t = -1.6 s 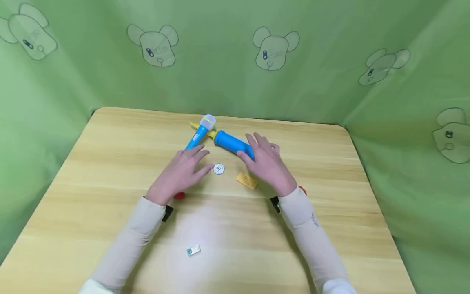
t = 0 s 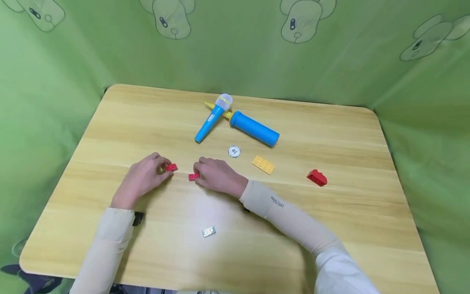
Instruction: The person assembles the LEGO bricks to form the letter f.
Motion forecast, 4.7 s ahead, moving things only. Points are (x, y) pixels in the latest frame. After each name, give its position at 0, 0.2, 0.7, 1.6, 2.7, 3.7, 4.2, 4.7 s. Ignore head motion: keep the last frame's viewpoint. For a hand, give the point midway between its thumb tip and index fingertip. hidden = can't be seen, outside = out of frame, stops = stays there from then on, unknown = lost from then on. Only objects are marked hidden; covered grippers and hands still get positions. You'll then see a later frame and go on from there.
small red brick: (171, 167) (172, 167) (201, 166) (257, 190) (271, 195) stops
small red brick: (194, 177) (196, 177) (225, 177) (268, 199) (273, 200) hidden hidden (271, 199)
left hand: (184, 170) (185, 169) (213, 169) (268, 194) (282, 200) stops
right hand: (209, 177) (211, 177) (239, 180) (280, 205) (284, 203) (284, 200) (283, 201) (285, 196)

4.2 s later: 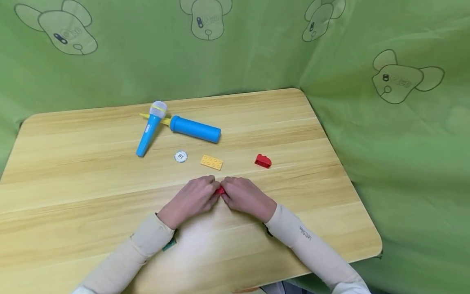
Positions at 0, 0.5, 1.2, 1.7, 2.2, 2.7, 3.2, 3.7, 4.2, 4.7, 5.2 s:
yellow LEGO plate: (211, 162) (211, 162) (211, 162) (208, 162) (213, 162) (219, 181) (217, 188) stops
right hand: (236, 193) (235, 187) (227, 160) (225, 165) (229, 164) (233, 183) (229, 187) (226, 187) (223, 188) stops

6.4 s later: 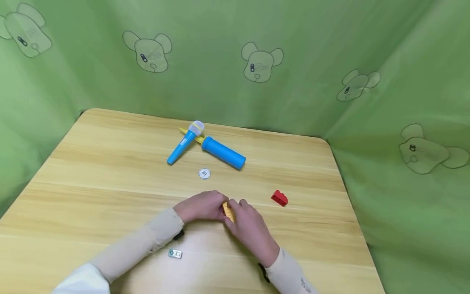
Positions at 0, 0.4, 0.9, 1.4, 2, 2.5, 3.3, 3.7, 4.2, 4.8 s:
small green brick: (175, 254) (175, 254) (175, 254) (175, 254) (181, 255) (206, 217) (230, 204) stops
left hand: (239, 215) (238, 215) (225, 206) (200, 244) (196, 255) (221, 219) (242, 208) stops

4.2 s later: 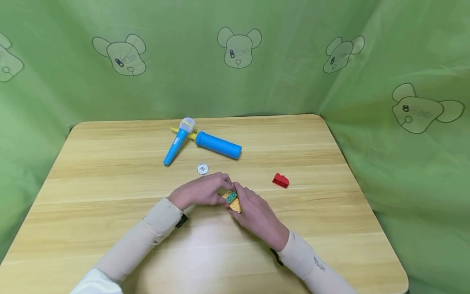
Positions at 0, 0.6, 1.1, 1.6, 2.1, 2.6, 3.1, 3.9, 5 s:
large red curved brick: (281, 180) (281, 180) (281, 180) (280, 181) (278, 181) (274, 181) (253, 187) (239, 195) (237, 197)
right hand: (242, 197) (242, 197) (257, 185) (296, 173) (290, 181) (286, 183) (264, 188) (249, 197) (248, 201)

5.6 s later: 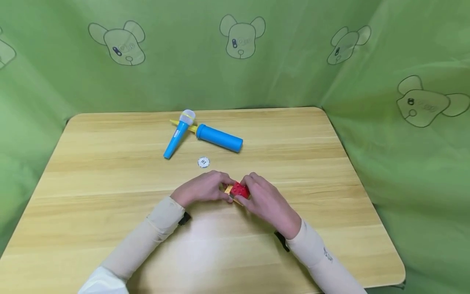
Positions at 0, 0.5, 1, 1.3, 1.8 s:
yellow LEGO plate: (231, 192) (232, 194) (232, 194) (239, 202) (235, 196)
right hand: (251, 195) (253, 198) (253, 199) (252, 191) (245, 182)

